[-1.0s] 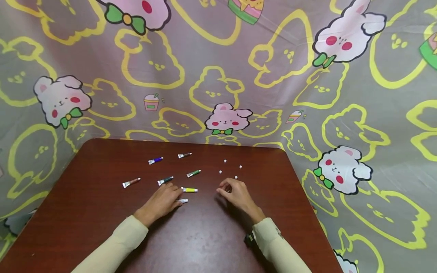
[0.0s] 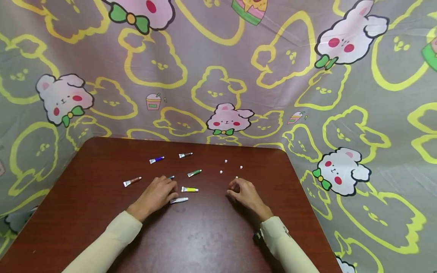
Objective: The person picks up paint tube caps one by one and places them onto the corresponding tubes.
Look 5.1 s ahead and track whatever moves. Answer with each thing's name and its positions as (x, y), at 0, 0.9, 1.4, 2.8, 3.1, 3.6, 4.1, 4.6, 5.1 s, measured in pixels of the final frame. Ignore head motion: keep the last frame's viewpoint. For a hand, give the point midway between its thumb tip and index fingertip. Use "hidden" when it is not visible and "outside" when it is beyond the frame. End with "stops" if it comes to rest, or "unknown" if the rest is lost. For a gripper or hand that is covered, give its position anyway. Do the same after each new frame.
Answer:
dark green paint tube: (171, 177) (168, 178) (168, 178) (173, 180) (176, 181) (182, 185) (188, 189) (191, 191) (192, 193)
small white cap: hidden (228, 191) (228, 191) hidden hidden hidden (215, 192) (213, 194) (210, 195)
left hand: (175, 195) (168, 181) (165, 181) (168, 182) (172, 184) (178, 187) (184, 191) (187, 192) (188, 193)
right hand: (228, 191) (227, 193) (228, 193) (223, 192) (220, 193) (217, 192) (214, 193) (211, 196) (208, 196)

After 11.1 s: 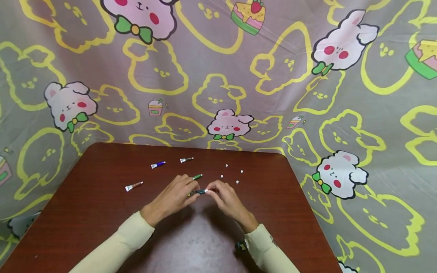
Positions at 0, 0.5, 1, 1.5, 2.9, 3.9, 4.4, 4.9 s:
dark green paint tube: (201, 192) (198, 192) (191, 190) (181, 189) (160, 192) stops
small white cap: (206, 191) (204, 191) (197, 190) (187, 189) (166, 192) stops
left hand: (197, 195) (194, 194) (188, 193) (178, 191) (157, 193) (150, 189) (141, 186) (136, 185)
right hand: (206, 193) (206, 194) (210, 194) (214, 194) (223, 190) (231, 185) (233, 183) (234, 183)

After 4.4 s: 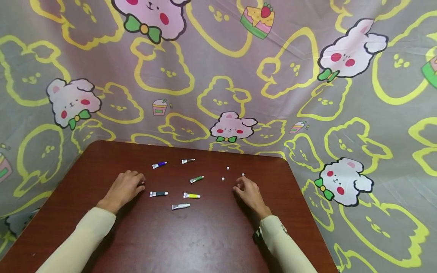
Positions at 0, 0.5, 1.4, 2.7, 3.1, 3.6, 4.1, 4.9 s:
brown paint tube: (142, 183) (139, 183) (140, 184) (165, 182) (173, 183) (178, 184) (188, 187) (197, 193)
small white cap: hidden (239, 185) hidden (229, 188) (226, 187) (222, 185) (216, 188) (208, 192)
left hand: (143, 186) (138, 185) (138, 184) (161, 183) (167, 184) (173, 185) (182, 188) (191, 192)
right hand: (235, 186) (236, 185) (235, 187) (227, 190) (224, 189) (220, 187) (214, 190) (205, 194)

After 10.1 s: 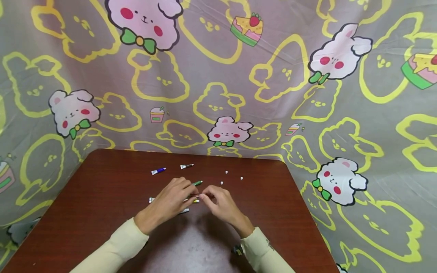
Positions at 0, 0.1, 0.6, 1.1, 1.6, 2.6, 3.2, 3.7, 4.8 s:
brown paint tube: (195, 196) (195, 196) (195, 197) (194, 198) (188, 200) (173, 206) (167, 208) (160, 212) (148, 217)
small white cap: hidden hidden hidden (198, 197) (193, 200) (178, 205) (172, 208) (165, 211) (152, 217)
left hand: (195, 198) (196, 198) (195, 198) (193, 200) (186, 202) (172, 208) (166, 211) (159, 213) (147, 217)
right hand: (200, 198) (200, 197) (200, 199) (199, 199) (202, 197) (209, 194) (212, 192) (215, 192) (220, 188)

